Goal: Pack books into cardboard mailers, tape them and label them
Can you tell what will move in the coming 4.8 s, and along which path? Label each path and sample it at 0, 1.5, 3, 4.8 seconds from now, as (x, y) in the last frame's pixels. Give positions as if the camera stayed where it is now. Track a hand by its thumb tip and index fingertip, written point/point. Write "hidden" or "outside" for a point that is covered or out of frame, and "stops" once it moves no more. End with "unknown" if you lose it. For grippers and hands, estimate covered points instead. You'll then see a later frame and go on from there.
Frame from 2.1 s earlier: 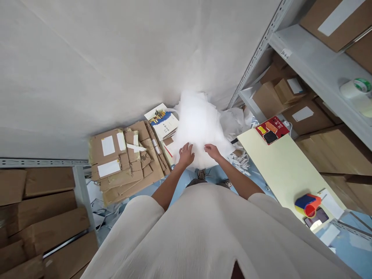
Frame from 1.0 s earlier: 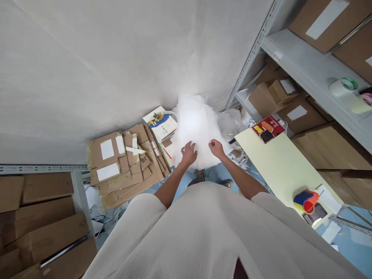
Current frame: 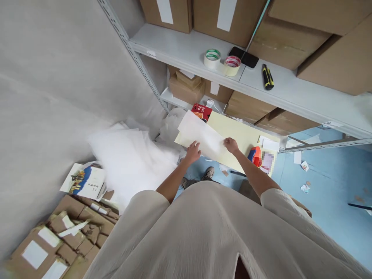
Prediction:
white foam wrapping sheet: (201, 136) (208, 143) (208, 145) (204, 142)
left hand: (200, 151)/(200, 144) (200, 151)/(205, 146) (196, 152)/(198, 144) (200, 147)/(200, 129)
right hand: (224, 142)/(223, 142) (227, 142)/(228, 141) (222, 155)/(227, 147) (202, 118)/(205, 119)

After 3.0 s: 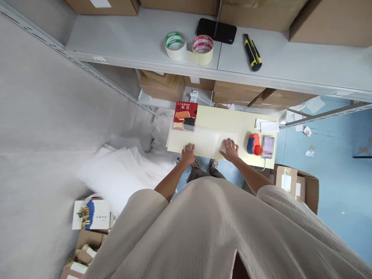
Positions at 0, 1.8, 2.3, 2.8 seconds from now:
red book: (185, 116) (185, 116) (186, 113) (209, 115)
left hand: (193, 155)/(194, 145) (197, 148)/(192, 129) (197, 148)/(190, 129) (195, 146)/(193, 132)
right hand: (221, 151)/(225, 140) (191, 117)/(193, 117) (192, 115)/(193, 115) (216, 122)/(219, 121)

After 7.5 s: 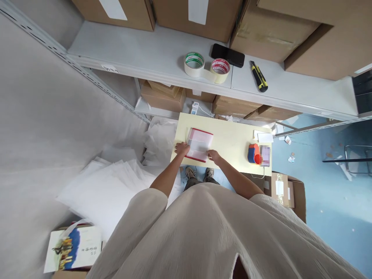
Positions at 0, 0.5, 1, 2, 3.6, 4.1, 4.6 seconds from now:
white foam wrapping sheet: (199, 144) (194, 134) (190, 129) (195, 133) stops
red book: (199, 144) (194, 135) (190, 129) (195, 136) stops
brown cardboard mailer box: hidden hidden hidden hidden (130, 274) outside outside
left hand: (189, 147)/(186, 146) (188, 142)/(181, 134) (182, 142)/(179, 135) (192, 182)/(190, 176) outside outside outside
right hand: (205, 151)/(207, 151) (201, 142)/(202, 139) (202, 141)/(203, 139) (212, 172)/(212, 169) unknown

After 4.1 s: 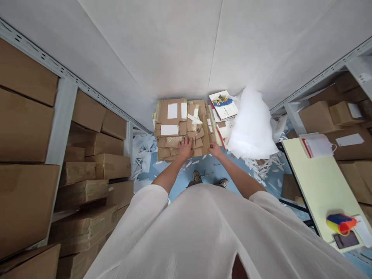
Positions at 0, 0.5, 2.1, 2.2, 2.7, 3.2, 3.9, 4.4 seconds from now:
brown cardboard mailer box: (209, 132) (203, 123) hidden (213, 129) (215, 126) (221, 124) (255, 120) (277, 143)
left hand: (193, 149)/(191, 138) (193, 144)/(191, 132) (192, 149)/(195, 139) (192, 149)/(195, 139) (191, 149)/(195, 135) (192, 146)/(194, 132) (195, 144)/(197, 134) (239, 128)/(239, 120)
right hand: (207, 148)/(209, 149) (210, 139)/(209, 139) unknown

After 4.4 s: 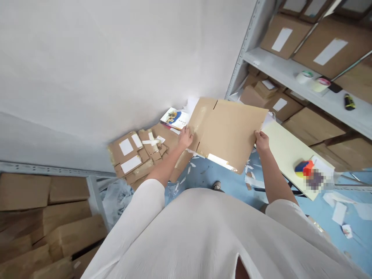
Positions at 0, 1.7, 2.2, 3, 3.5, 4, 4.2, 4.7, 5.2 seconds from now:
brown cardboard mailer box: (226, 133) (301, 125) (304, 128) (302, 126) (298, 126) (298, 124) (298, 124) (299, 124) (300, 127)
blue and orange tape dispenser: (304, 168) (304, 168) (304, 168) (304, 168) (304, 168) (303, 161) (301, 162) (330, 156) (351, 115)
left hand: (191, 135)/(189, 128) (284, 94)/(279, 97) (299, 103)/(296, 101) (307, 104)/(312, 87) (306, 123)/(312, 114) (304, 122)/(309, 113) (303, 122)/(308, 113) (305, 123)/(310, 114) (308, 124)/(313, 115)
right hand: (254, 130)/(254, 134) (334, 140)/(342, 149) (337, 135)/(345, 134) (332, 135)/(362, 131) (340, 137)/(347, 139) (299, 162)/(297, 165) (296, 162)/(296, 165) (343, 160)/(334, 161) (350, 119)/(352, 121)

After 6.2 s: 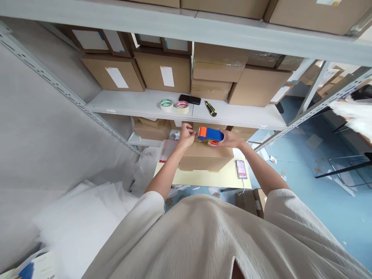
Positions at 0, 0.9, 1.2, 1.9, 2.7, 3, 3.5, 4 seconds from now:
blue and orange tape dispenser: hidden (201, 137) (199, 137) (199, 138) (228, 136) (244, 142) stops
left hand: (197, 133)/(192, 127) (170, 141)/(162, 139) (171, 144)/(165, 143) (182, 142)/(181, 132) (190, 150)/(186, 134) (189, 149)/(188, 136) (193, 150)/(191, 135) (229, 150)/(227, 137)

